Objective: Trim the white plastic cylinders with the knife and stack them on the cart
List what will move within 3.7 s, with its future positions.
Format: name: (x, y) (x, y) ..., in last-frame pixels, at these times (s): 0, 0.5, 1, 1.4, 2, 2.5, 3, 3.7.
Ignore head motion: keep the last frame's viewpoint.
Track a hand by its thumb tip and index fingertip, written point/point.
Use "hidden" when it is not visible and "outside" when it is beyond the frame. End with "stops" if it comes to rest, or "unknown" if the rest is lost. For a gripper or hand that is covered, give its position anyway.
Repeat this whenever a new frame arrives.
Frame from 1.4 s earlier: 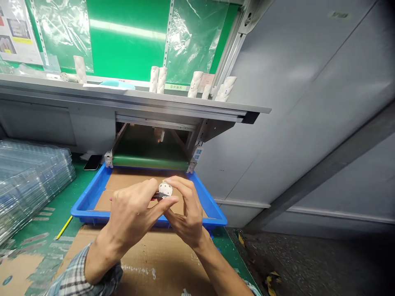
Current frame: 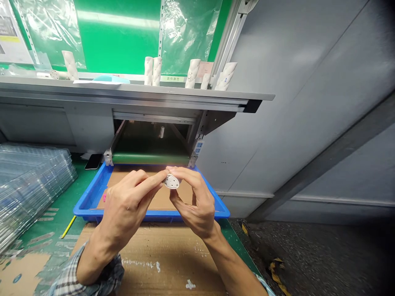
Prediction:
pink utility knife: (135, 190) (143, 184) (133, 187) (145, 201) (140, 204) (145, 186) (131, 191) (130, 194)
white plastic cylinder: (172, 181) (175, 181) (167, 187) (166, 186) (179, 180) (172, 181) (168, 185) (167, 184)
left hand: (157, 185)/(167, 172) (159, 182)/(161, 170) (144, 172)/(149, 167) (166, 193)/(170, 177) (160, 190)/(160, 181) (163, 186)/(153, 188) (171, 191)/(147, 194) (170, 190)/(149, 198)
right hand: (173, 185)/(170, 173) (172, 187)/(174, 173) (165, 191)/(165, 178) (165, 194)/(173, 167) (183, 176)/(173, 165) (167, 186)/(169, 173) (164, 192)/(165, 178) (164, 190)/(165, 176)

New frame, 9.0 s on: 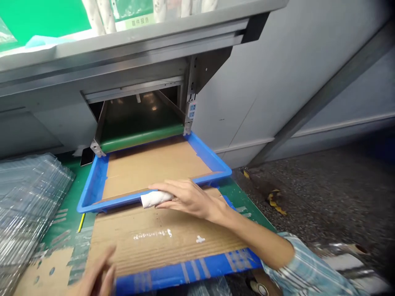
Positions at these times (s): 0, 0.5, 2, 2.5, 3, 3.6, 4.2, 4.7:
pink utility knife: hidden (143, 212) (144, 216) (142, 216) (146, 222) (144, 220) (116, 200) (115, 194)
white plastic cylinder: (157, 198) (165, 201) (164, 205) (163, 207) (166, 209) (165, 208) (164, 180) (164, 174)
right hand: (157, 205)/(150, 187) (169, 209)/(168, 195) (169, 211)/(165, 196) (171, 209)/(164, 196) (176, 203)/(165, 198) (175, 207)/(164, 197) (166, 187)/(156, 176) (163, 179)/(154, 170)

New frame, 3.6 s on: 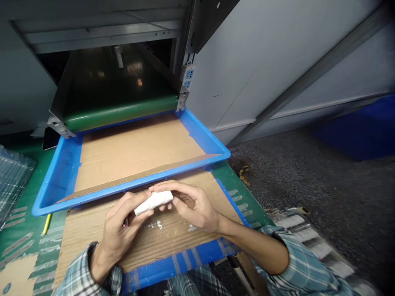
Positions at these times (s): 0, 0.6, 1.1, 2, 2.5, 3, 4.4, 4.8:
pink utility knife: (126, 222) (69, 215) (70, 203) (69, 206) (80, 198) (99, 191) (69, 203) (71, 209)
white plastic cylinder: (154, 201) (150, 178) (148, 169) (154, 170) (149, 169) (142, 162) (140, 176) (138, 177)
left hand: (149, 210)/(151, 195) (129, 200)/(124, 176) (134, 180)/(128, 165) (140, 183)/(128, 160) (136, 180)/(132, 160) (130, 176)/(129, 152) (140, 188)/(120, 188) (136, 190)/(120, 194)
right hand: (168, 203)/(153, 191) (157, 186)/(142, 172) (154, 175)/(138, 162) (159, 175)/(142, 164) (156, 178)/(139, 160) (154, 179)/(139, 123) (143, 185)/(118, 164) (148, 181)/(119, 163)

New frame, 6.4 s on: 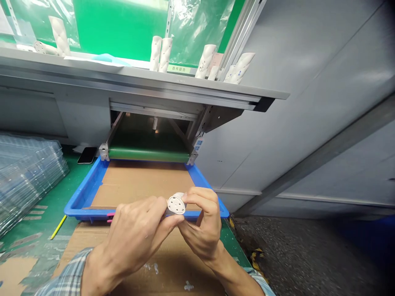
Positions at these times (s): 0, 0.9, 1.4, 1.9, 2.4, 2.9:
pink utility knife: (139, 215) (141, 203) (140, 204) (140, 202) (139, 204) (133, 214)
white plastic cylinder: (177, 204) (175, 195) stops
left hand: (178, 213)/(162, 217) (162, 200)/(172, 181) (162, 200)/(175, 184) (159, 198)/(171, 181) (161, 201)/(171, 184) (159, 205)/(164, 188)
right hand: (176, 206)/(182, 198) (173, 198)/(179, 187) (174, 199)/(180, 189) (174, 198)/(181, 189) (176, 196)/(180, 189) (179, 196)/(173, 198)

